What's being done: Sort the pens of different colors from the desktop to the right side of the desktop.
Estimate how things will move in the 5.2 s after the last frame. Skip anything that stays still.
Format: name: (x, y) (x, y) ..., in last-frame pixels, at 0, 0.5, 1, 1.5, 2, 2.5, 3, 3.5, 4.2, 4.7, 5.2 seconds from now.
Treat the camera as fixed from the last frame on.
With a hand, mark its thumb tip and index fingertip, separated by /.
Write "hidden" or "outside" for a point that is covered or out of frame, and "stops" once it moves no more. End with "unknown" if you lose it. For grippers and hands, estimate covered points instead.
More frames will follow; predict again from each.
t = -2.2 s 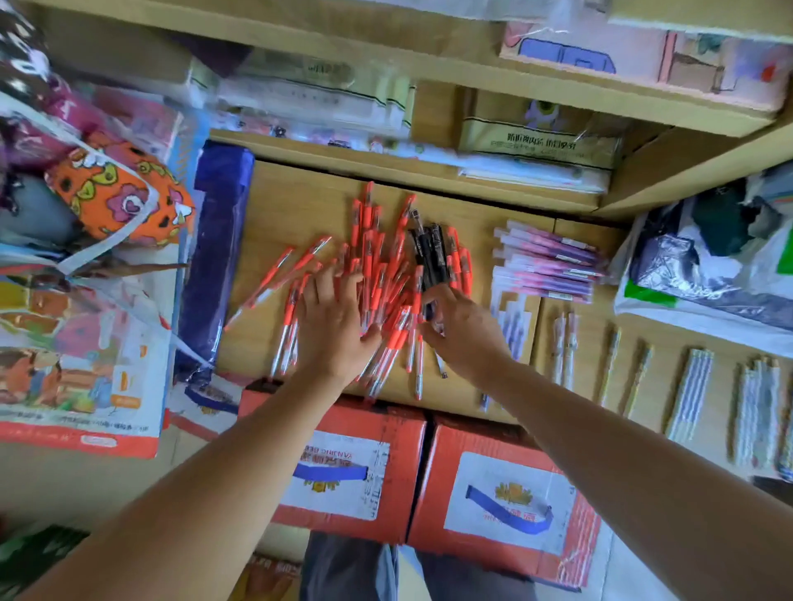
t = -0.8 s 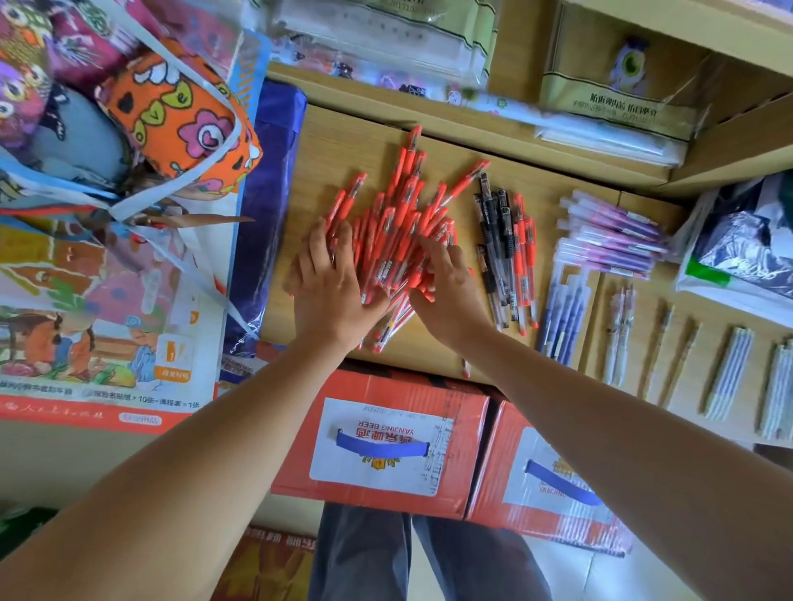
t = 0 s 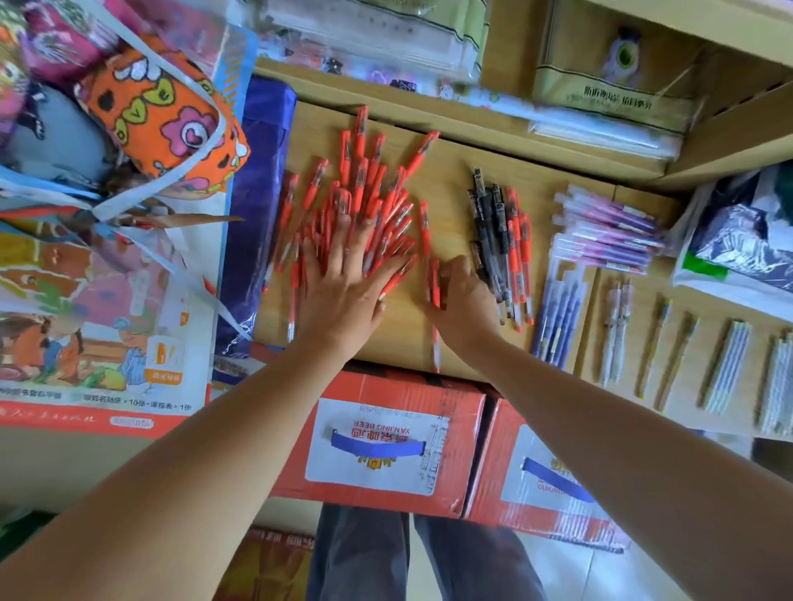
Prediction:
large pile of red pens: (353, 223) (339, 228) (339, 226) (346, 233) (346, 233) (347, 218) (345, 216) (347, 215) (333, 240) stops
small bunch of red pens: (518, 254) (518, 254) (517, 235) (518, 253) (504, 236) (498, 218) (367, 205) hidden hidden hidden hidden
bunch of black pens: (492, 242) (492, 242) (487, 248) (479, 251) (481, 249) (469, 243) (469, 243) (463, 229) (490, 273) (502, 280) (488, 271)
left hand: (376, 307)/(400, 253) (395, 300)/(404, 268) (407, 289)/(418, 264) (445, 278)/(452, 238) (431, 287)/(445, 248) (362, 294)/(359, 247) (333, 290)/(326, 234) (351, 293)/(352, 226) (373, 301)/(389, 262) (472, 324)/(500, 290) (470, 350)/(492, 295)
right hand: (423, 296)/(445, 275) (450, 271)/(438, 255) (485, 278)/(511, 256) (519, 256)/(540, 243) (500, 282)/(520, 252) (480, 224)/(491, 230) (336, 244)/(357, 245) (442, 237)/(459, 216) (464, 305)/(507, 265) (550, 317)/(568, 285) (540, 339)/(569, 287)

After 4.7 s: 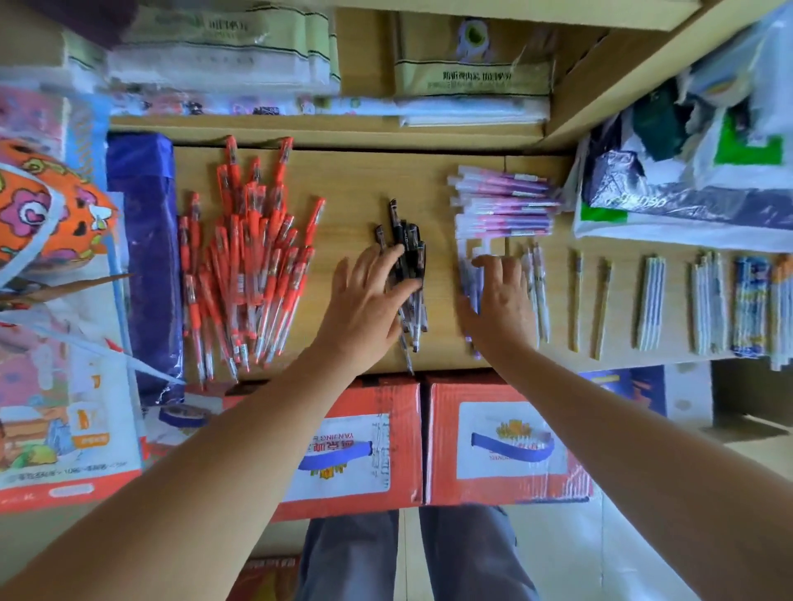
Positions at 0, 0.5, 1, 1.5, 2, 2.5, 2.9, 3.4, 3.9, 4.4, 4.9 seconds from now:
bunch of black pens: (405, 273) (399, 266) (405, 290) stops
yellow pen: (602, 309) (602, 309) (615, 293) (604, 307) stops
bunch of grey and white pens: (650, 302) (650, 302) (650, 302) (650, 302) (628, 297) (615, 301) (615, 301) (625, 287) (636, 304) stops
bunch of white pens: (708, 302) (708, 302) (708, 302) (708, 302) (708, 302) (706, 292) (706, 291) (713, 304) (703, 283) (690, 294) (690, 294)
left hand: (392, 320)/(410, 281) (402, 343)/(411, 286) (492, 333)/(508, 291) (539, 328)/(552, 295) (575, 325)/(580, 293) (589, 332)/(601, 303) (629, 327)/(631, 301) (662, 332)/(673, 296) (739, 329)/(753, 300) (762, 327)/(774, 300) (764, 322)/(765, 300)
right hand: (466, 296)/(476, 261) (465, 318)/(480, 263) (577, 318)/(610, 291) (611, 329)/(618, 291) (637, 332)/(635, 296) (672, 321)/(681, 292) (680, 320)/(689, 290) (725, 327)/(722, 298) outside outside outside

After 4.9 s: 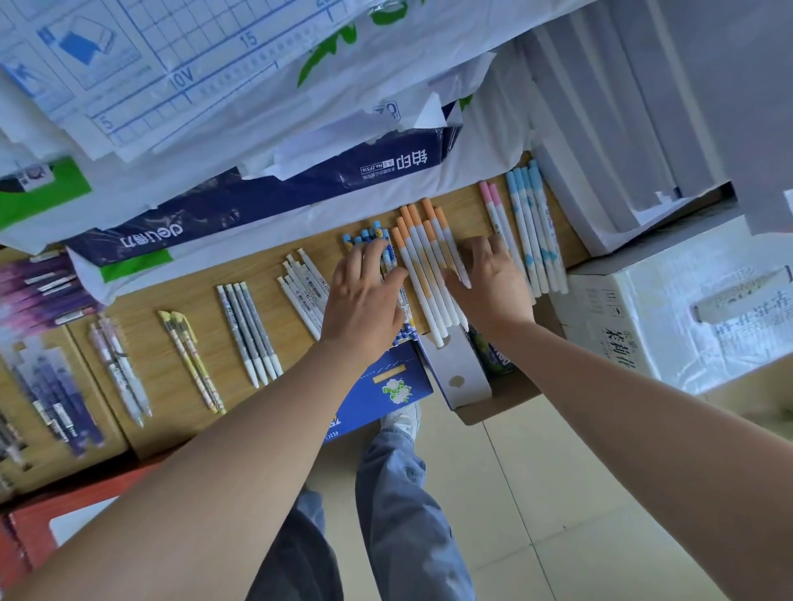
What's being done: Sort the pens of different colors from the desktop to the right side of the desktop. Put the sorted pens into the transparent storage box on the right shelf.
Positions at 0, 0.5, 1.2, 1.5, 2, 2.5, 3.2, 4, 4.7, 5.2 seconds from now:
bunch of orange-capped white pens: (445, 254) (450, 249) (450, 250) (454, 252) (467, 250) (477, 242) (525, 242) outside hidden hidden
few orange-capped white pens: (420, 278) (420, 278) (420, 278) (420, 278) (420, 278) (438, 266) (452, 268) outside hidden hidden
left hand: (393, 301)/(397, 270) (405, 284)/(400, 267) (401, 272)/(401, 249) (402, 274)/(403, 247) (416, 265)/(404, 254) (455, 262)/(410, 247) (458, 246)/(440, 251) outside unknown
right hand: (446, 265)/(468, 249) (446, 267)/(480, 246) (441, 269)/(478, 245) (441, 272)/(480, 246) (451, 267)/(476, 251) (452, 263)/(477, 239) (500, 240)/(510, 255) outside unknown

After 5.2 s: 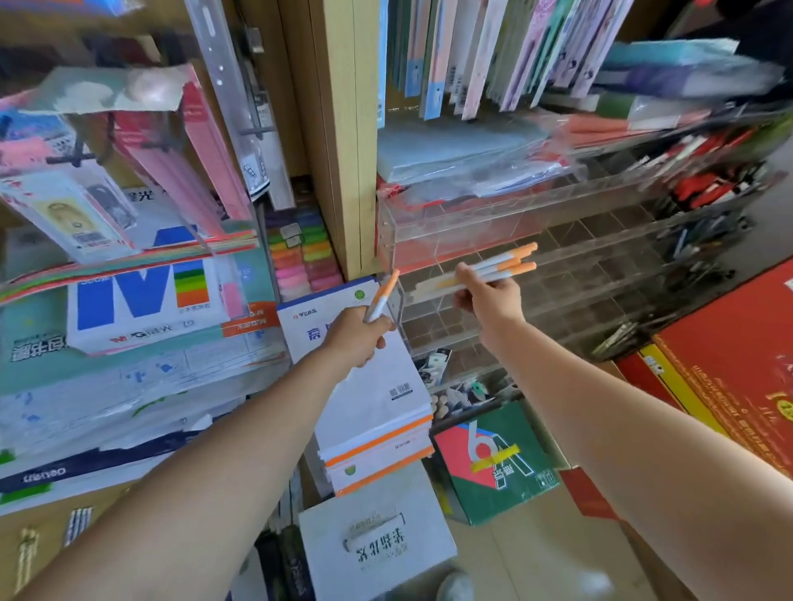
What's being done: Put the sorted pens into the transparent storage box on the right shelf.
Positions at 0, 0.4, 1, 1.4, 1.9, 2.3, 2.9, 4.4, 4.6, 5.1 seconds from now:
bunch of orange-capped white pens: (477, 273) (455, 257) (442, 272) (455, 265) (455, 265) (439, 271) (430, 269) stops
few orange-capped white pens: (375, 310) (368, 321) (403, 321) (453, 295) (473, 258) (448, 266) stops
left hand: (385, 317)/(390, 327) (391, 312)/(391, 319) (423, 307)/(430, 322) (446, 322)/(443, 338) (423, 310)/(401, 269) (418, 326)/(405, 283) (381, 318)/(382, 298) (243, 503)/(243, 490) (238, 502)/(238, 485) (252, 500)/(231, 482)
right hand: (457, 267)/(461, 282) (440, 256)/(445, 267) (442, 271)/(452, 283) (457, 279)/(463, 285) (486, 236)/(487, 245) (443, 253)/(462, 245) (435, 286)/(444, 292) (272, 487)/(297, 454) (272, 488)/(297, 456) (279, 486)/(293, 463)

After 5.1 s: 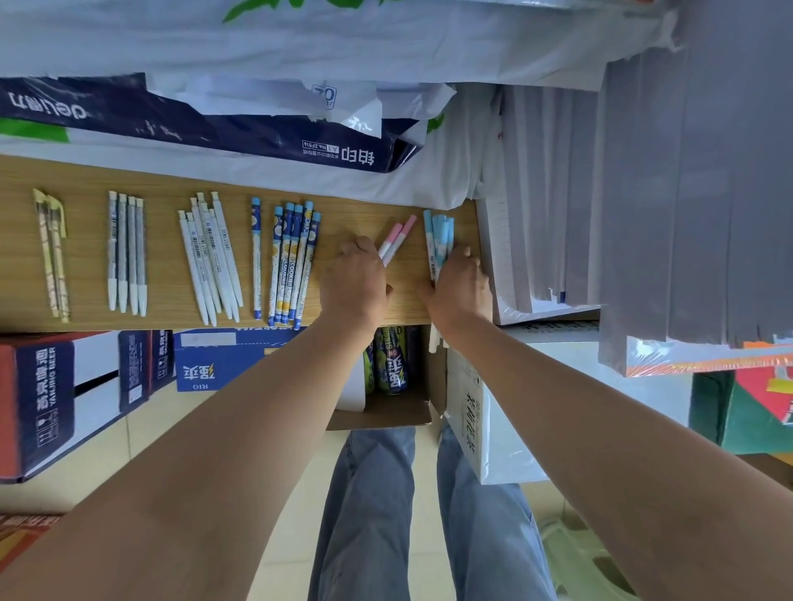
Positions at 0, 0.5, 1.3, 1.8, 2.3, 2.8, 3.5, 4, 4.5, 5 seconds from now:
pink-capped white pens: (392, 245) (386, 219) hidden hidden hidden hidden hidden hidden outside outside
bunch of light-blue-capped pens: (439, 270) (449, 277) hidden hidden hidden outside outside stops
left hand: (385, 284)/(357, 247) (385, 245)/(379, 239) unknown
right hand: (430, 281)/(455, 256) (436, 263)/(439, 277) unknown

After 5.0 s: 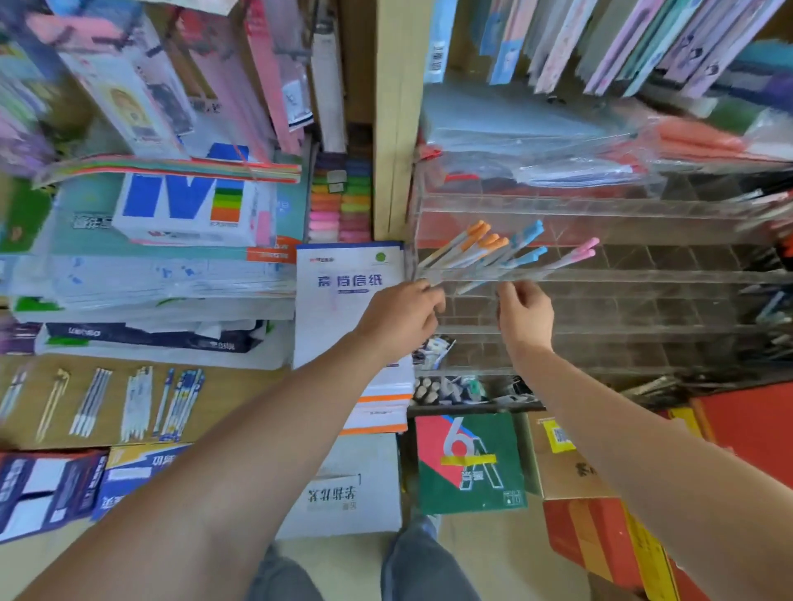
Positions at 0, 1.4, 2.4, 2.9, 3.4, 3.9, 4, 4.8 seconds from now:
bunch of blue patterned pens: (172, 401) (184, 397) (199, 394) (198, 367) (190, 294) (434, 260) (474, 261) (520, 264)
bunch of blue patterned pens: (188, 403) (191, 399) (221, 399) (214, 382) (246, 302) (488, 285) (533, 289) (629, 252)
left hand: (429, 307)/(438, 304) (163, 411)/(161, 394) (181, 403)/(176, 396) (183, 380)/(180, 382) (179, 299)/(189, 304) (422, 286)/(421, 292) (468, 287)/(461, 282) (514, 282)/(510, 277)
right hand: (503, 289)/(499, 300) (180, 403)/(206, 397) (215, 403)/(226, 398) (214, 380)/(211, 387) (242, 302)/(233, 308) (454, 291)/(451, 296) (510, 288)/(508, 290) (606, 252)/(613, 257)

